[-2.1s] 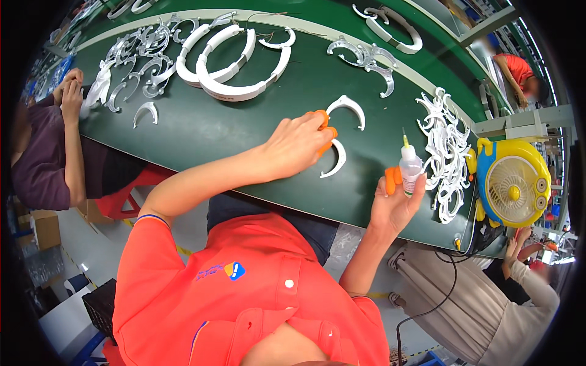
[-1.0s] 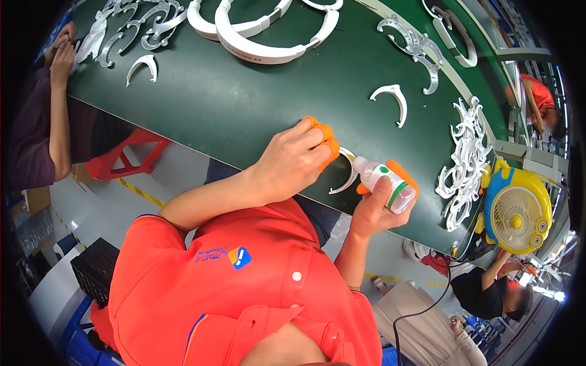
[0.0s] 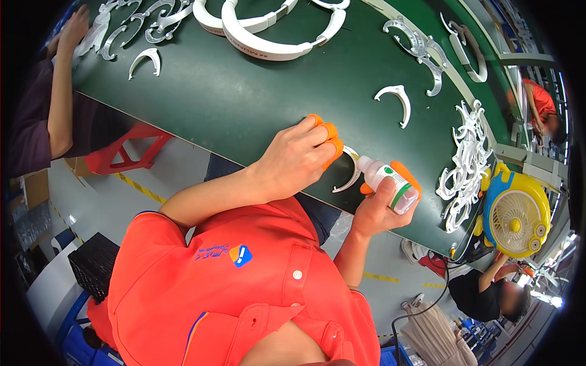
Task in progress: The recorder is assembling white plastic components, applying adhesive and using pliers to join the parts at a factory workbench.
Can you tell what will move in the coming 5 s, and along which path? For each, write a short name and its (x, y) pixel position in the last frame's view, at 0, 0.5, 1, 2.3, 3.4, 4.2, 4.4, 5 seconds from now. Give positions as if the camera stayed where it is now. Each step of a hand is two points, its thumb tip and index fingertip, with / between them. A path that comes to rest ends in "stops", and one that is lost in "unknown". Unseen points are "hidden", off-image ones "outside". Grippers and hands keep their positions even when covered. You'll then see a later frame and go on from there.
clear glue bottle with green label: (389, 184) (385, 200) (383, 201) (424, 189) (422, 193) (388, 192) (386, 189) (385, 188)
white C-shaped plastic cover: (356, 167) (342, 144) (342, 145) (179, 58) (163, 49) stops
white C-shaped plastic cover: (399, 93) (399, 93) (399, 93) (399, 93) (355, 107) (351, 169) stops
left hand: (327, 153)/(330, 148) (305, 137)/(310, 130) (311, 133)/(308, 132) (154, 74)/(147, 73) (332, 142)/(344, 129) (329, 148)/(335, 144) (327, 150)/(333, 145) (325, 151)/(331, 146)
right hand: (387, 175)/(400, 172) (381, 193)/(395, 188) (375, 193)/(391, 188) (444, 192)/(427, 169) (442, 198)/(426, 176) (386, 187)/(400, 179) (380, 182)/(395, 175) (376, 180)/(396, 176)

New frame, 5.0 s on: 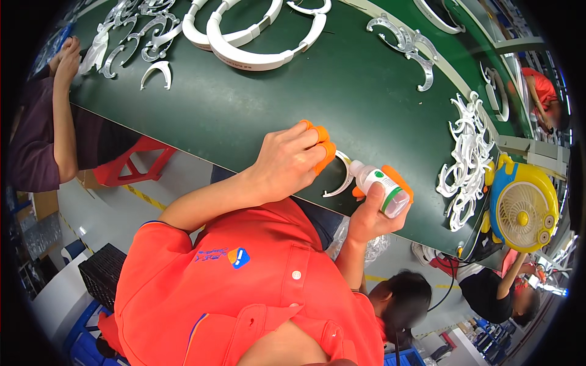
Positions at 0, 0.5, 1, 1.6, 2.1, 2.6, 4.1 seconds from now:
clear glue bottle with green label: (380, 188) (385, 206) (378, 203) (384, 199) (447, 175) (449, 144) (447, 154)
white C-shaped plastic cover: (347, 172) (338, 147) (338, 147) (338, 146) (190, 81) (131, 68) (131, 68)
white headphone headband with wires: (253, 61) (253, 61) (253, 61) (253, 61) (253, 61) (253, 61) (303, 124)
left hand: (319, 154)/(323, 149) (301, 140)/(304, 137) (304, 138)/(304, 136) (302, 140)/(303, 136) (168, 92)/(161, 90) (134, 64)/(126, 60) (322, 8)/(320, 8)
right hand: (369, 180)/(391, 175) (387, 206)/(392, 190) (371, 195)/(388, 190) (383, 191)/(393, 185) (453, 183)/(456, 159) (439, 148)/(455, 138) (276, 128)/(294, 108)

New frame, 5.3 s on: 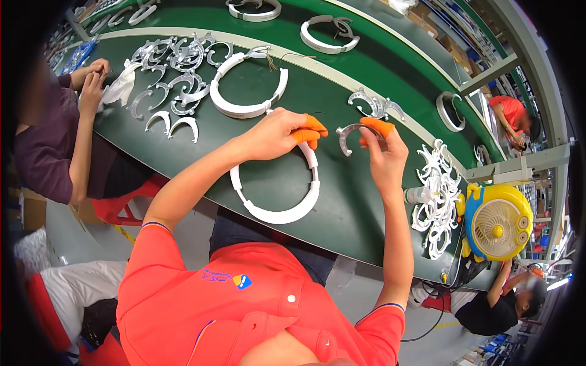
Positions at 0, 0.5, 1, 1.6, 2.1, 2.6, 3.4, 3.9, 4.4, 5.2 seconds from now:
white headphone headband with wires: (279, 217) (280, 217) (280, 217) (288, 219) (276, 214) (275, 233) (280, 233) (277, 223) (276, 222) (271, 224)
silver-grey C-shaped bracket: (351, 130) (335, 130) (321, 109) (273, 117) (334, 104) (304, 136) (335, 131) (335, 131) (326, 125) (326, 119)
left hand: (310, 133)/(323, 128) (307, 138)/(317, 131) (309, 128)/(305, 126) (259, 131)/(260, 120) (320, 115)/(319, 106) (296, 152)/(311, 119) (313, 146)/(322, 130) (325, 138)/(334, 123) (321, 134)/(328, 123) (325, 125)/(336, 110)
right hand: (366, 129)/(368, 120) (348, 126)/(347, 116) (320, 126)/(324, 117) (330, 120)/(340, 111) (325, 173)/(331, 154) (317, 137)/(316, 132) (338, 143)/(341, 134) (350, 143)/(350, 127) (341, 131)/(343, 119) (351, 125)/(357, 118)

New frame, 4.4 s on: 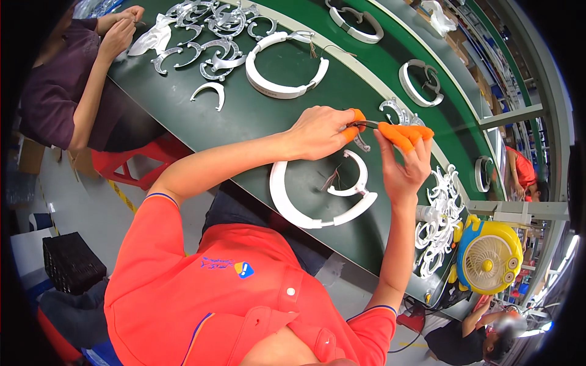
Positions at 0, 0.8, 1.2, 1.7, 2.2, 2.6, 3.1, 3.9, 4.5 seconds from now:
silver-grey C-shaped bracket: (361, 126) (363, 121) (361, 120) (358, 121) (354, 119) (357, 122) (357, 124) (340, 116) (341, 117)
left hand: (352, 133)/(360, 124) (360, 126)/(374, 114) (367, 122)/(375, 113) (371, 123)/(374, 114) (368, 121)/(371, 111) (370, 128)/(372, 116) (368, 130)/(373, 119) (357, 115)/(358, 108) (335, 124)/(342, 112)
right hand: (374, 136)/(382, 126) (386, 133)/(395, 129) (379, 134)/(386, 129) (375, 133)/(385, 133) (391, 130)/(410, 115) (381, 134)/(390, 118) (379, 135)/(384, 120) (343, 174)/(351, 153) (337, 175)/(339, 154)

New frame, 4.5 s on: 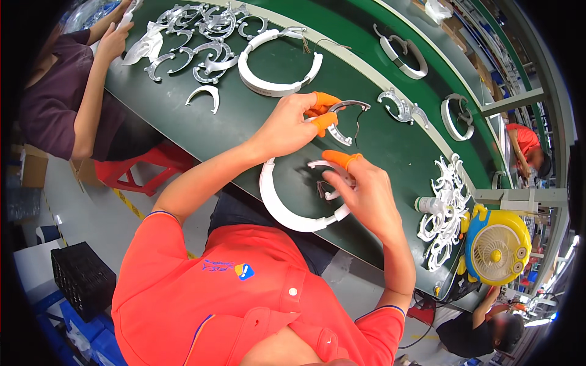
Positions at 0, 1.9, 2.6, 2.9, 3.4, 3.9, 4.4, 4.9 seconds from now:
white C-shaped plastic cover: (209, 90) (246, 93) (327, 118) (314, 107) (310, 98) (307, 91) (307, 89) (315, 94)
white headphone headband with wires: (284, 215) (267, 205) (271, 202) (267, 202) (269, 205) (266, 201) stops
silver-grey C-shaped bracket: (338, 112) (292, 101) (318, 92) (316, 92) (321, 92) (319, 88) (320, 88) (327, 97)
left hand: (332, 119)/(338, 107) (288, 118)/(295, 89) (301, 102)/(319, 95) (308, 90)/(320, 94) (308, 102)/(321, 95) (310, 105)/(316, 92) (312, 103)/(320, 95) (317, 109)/(326, 101)
right hand: (337, 171)/(337, 149) (273, 125)/(271, 116) (356, 124)/(356, 116) (341, 119)/(343, 115) (342, 115)/(344, 113) (338, 120)/(355, 113) (352, 119)/(363, 110) (346, 104)/(353, 88)

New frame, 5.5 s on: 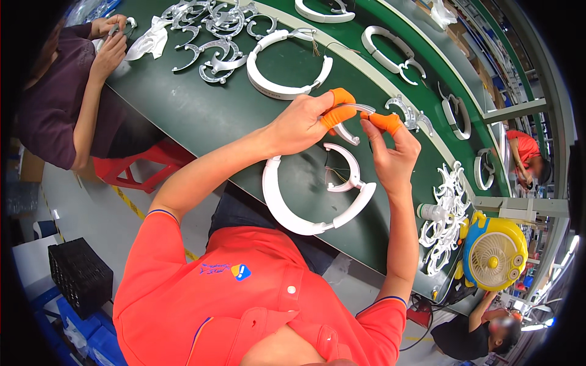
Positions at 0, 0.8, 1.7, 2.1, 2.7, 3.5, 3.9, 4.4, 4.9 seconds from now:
white C-shaped plastic cover: (341, 114) (353, 121) (362, 142) (359, 136) (350, 126) (346, 136) (351, 46) (463, 73) (474, 110)
white headphone headband with wires: (282, 214) (280, 217) (285, 218) (283, 215) (276, 214) (265, 226) (335, 115) (468, 124) (473, 153)
silver-grey C-shaped bracket: (348, 108) (360, 116) (368, 140) (366, 134) (357, 123) (349, 136) (353, 46) (465, 70) (476, 109)
left hand: (350, 114)/(351, 107) (353, 126)/(355, 113) (349, 154)/(359, 129) (346, 145)/(356, 125) (336, 139)/(347, 116) (330, 146)/(350, 126) (354, 51)/(359, 48) (463, 79)/(453, 82) (405, 77)/(410, 74)
right hand: (365, 125)/(369, 118) (373, 138)/(376, 129) (370, 153)/(379, 138) (372, 147)/(377, 133) (372, 133)/(374, 121) (360, 142)/(363, 130) (399, 189)/(404, 181) (416, 224)/(446, 221) (421, 206)/(431, 206)

